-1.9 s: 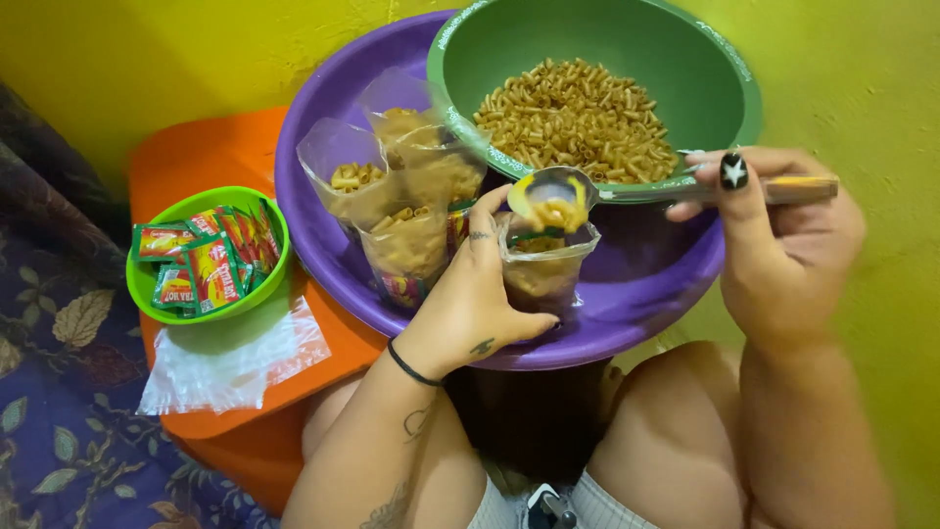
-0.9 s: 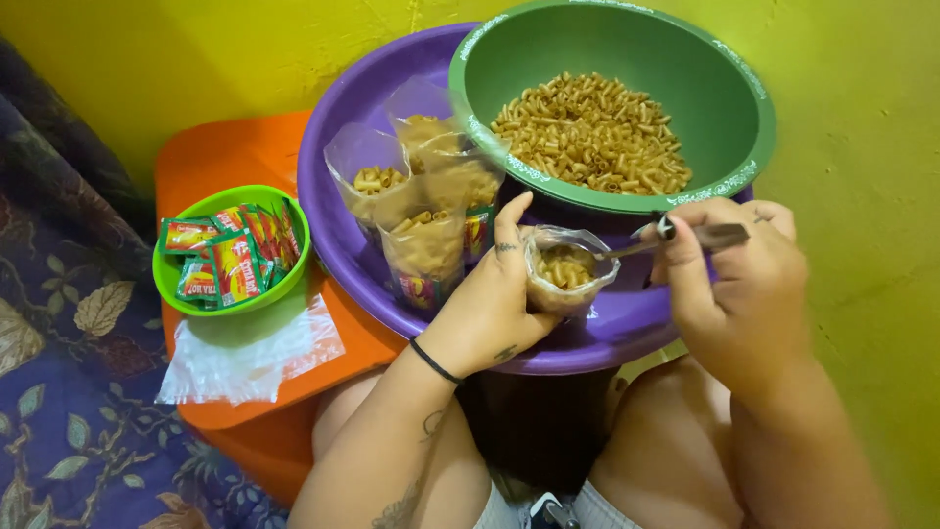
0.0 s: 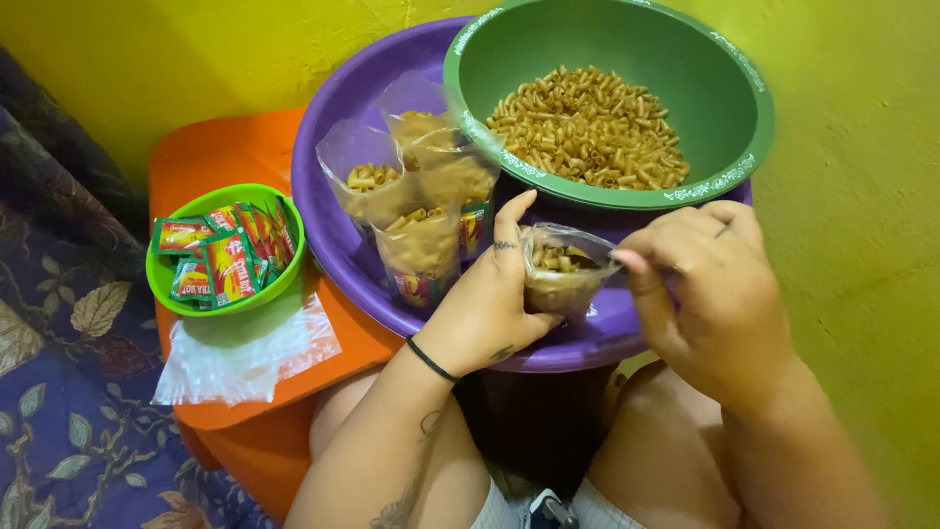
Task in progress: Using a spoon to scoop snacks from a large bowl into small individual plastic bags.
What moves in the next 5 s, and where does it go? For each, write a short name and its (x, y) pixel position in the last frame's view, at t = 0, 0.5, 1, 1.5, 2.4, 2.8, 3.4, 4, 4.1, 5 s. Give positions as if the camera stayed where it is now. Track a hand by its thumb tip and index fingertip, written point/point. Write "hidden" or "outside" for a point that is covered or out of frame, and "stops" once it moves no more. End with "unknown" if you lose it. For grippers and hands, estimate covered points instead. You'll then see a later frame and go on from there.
metal spoon: (608, 264) (667, 240) (639, 255) (634, 240) (595, 282) (620, 251) (666, 230) (585, 262) (618, 243) (643, 241)
left hand: (556, 320)/(529, 195) (580, 312)/(525, 192) (563, 328)/(525, 194) (571, 312)/(526, 198) (559, 326)/(534, 201) (558, 315)/(535, 200) (578, 306)/(533, 203) (565, 320)/(542, 204) (563, 319)/(538, 204) (591, 329)/(535, 202)
right hand: (626, 256)/(628, 264) (726, 208)/(704, 220) (646, 270)/(646, 267) (666, 203)/(645, 229) (587, 301)/(601, 285) (651, 225)/(633, 240) (726, 207)/(698, 216) (598, 254)/(603, 257) (635, 229)/(633, 226) (675, 264)/(671, 257)

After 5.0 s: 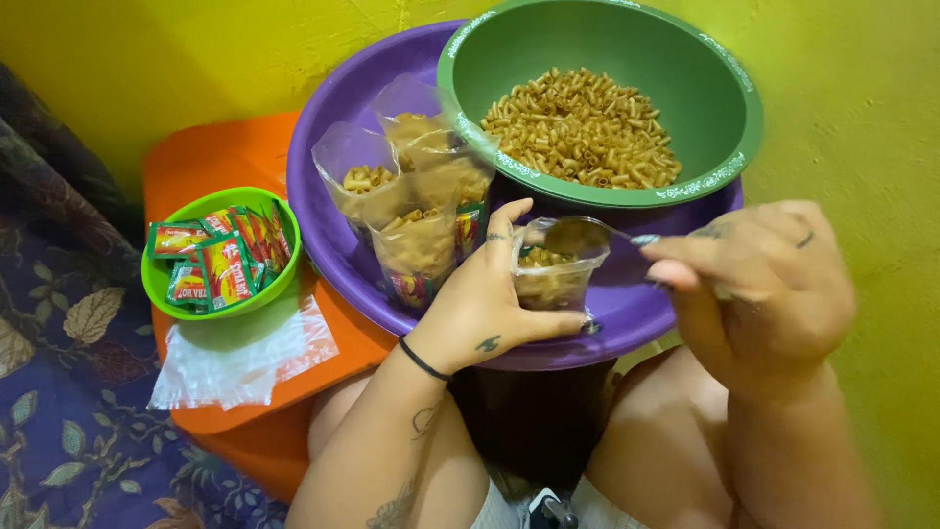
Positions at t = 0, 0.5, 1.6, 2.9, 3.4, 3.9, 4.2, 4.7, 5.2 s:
metal spoon: (634, 240) (602, 251) (595, 285) (659, 223) (693, 221) (630, 168) (653, 162) (675, 160) (630, 149)
left hand: (586, 327)/(529, 203) (557, 318)/(531, 204) (569, 314)/(532, 201) (564, 305)/(528, 201) (575, 339)/(538, 200) (575, 323)/(528, 205) stops
right hand: (666, 261)/(662, 254) (616, 230)/(612, 242) (574, 320)/(593, 298) (700, 183)/(667, 213) (754, 244)/(709, 238) (659, 149)/(638, 160) (696, 127)/(665, 147) (746, 119)/(721, 143) (675, 144)/(670, 142)

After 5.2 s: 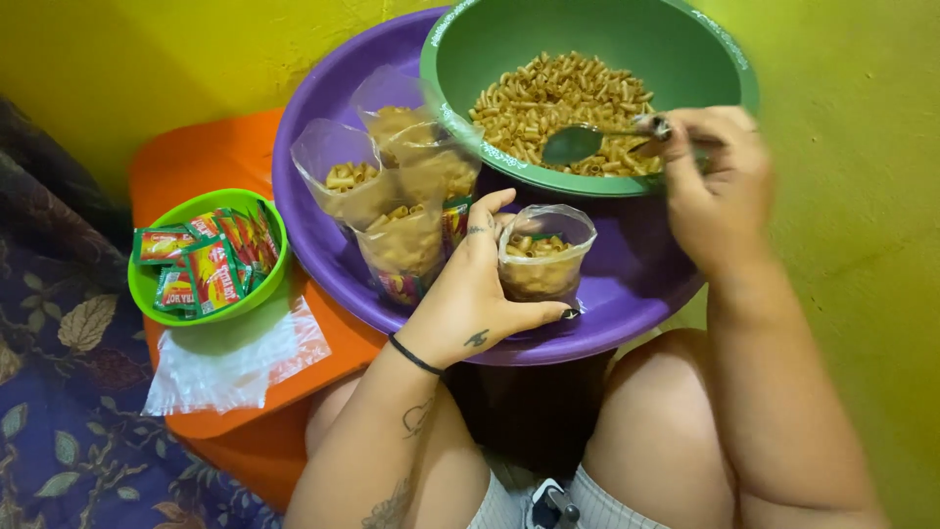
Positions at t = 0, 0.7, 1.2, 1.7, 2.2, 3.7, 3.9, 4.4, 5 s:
metal spoon: (620, 134) (654, 143) (664, 183) (583, 272) (593, 248) (596, 290) (591, 282) (638, 218) (649, 230)
right hand: (665, 127)/(660, 125) (714, 103)/(714, 116) (733, 151)/(707, 157) (575, 293)/(589, 280) (603, 232)/(606, 244) (601, 275)/(617, 275) (598, 269)/(607, 266) (678, 168)/(644, 207) (707, 266)/(666, 235)

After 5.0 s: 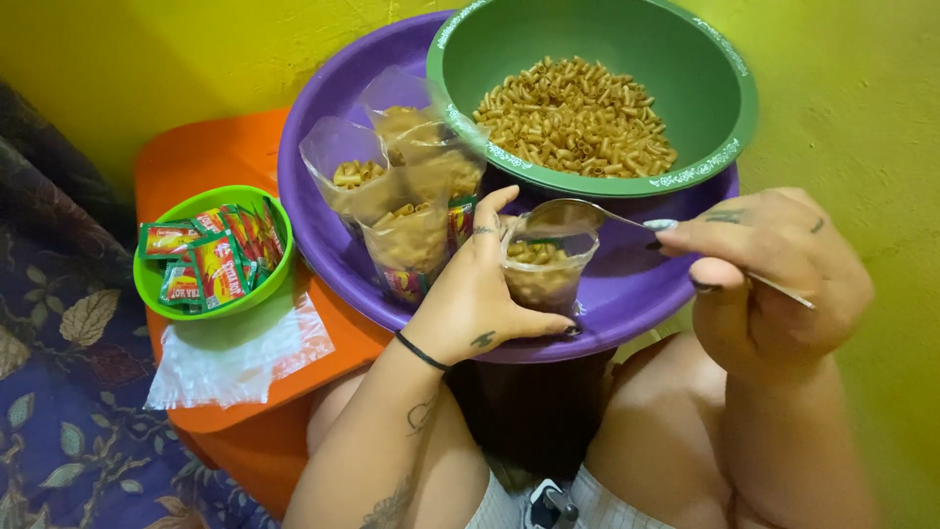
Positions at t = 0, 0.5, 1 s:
metal spoon: (654, 231) (569, 274) (644, 227)
left hand: (573, 329)/(519, 192) (554, 312)/(519, 195) (546, 307)/(514, 196)
right hand: (710, 267)/(670, 237) (577, 278)/(591, 274) (686, 180)/(650, 219)

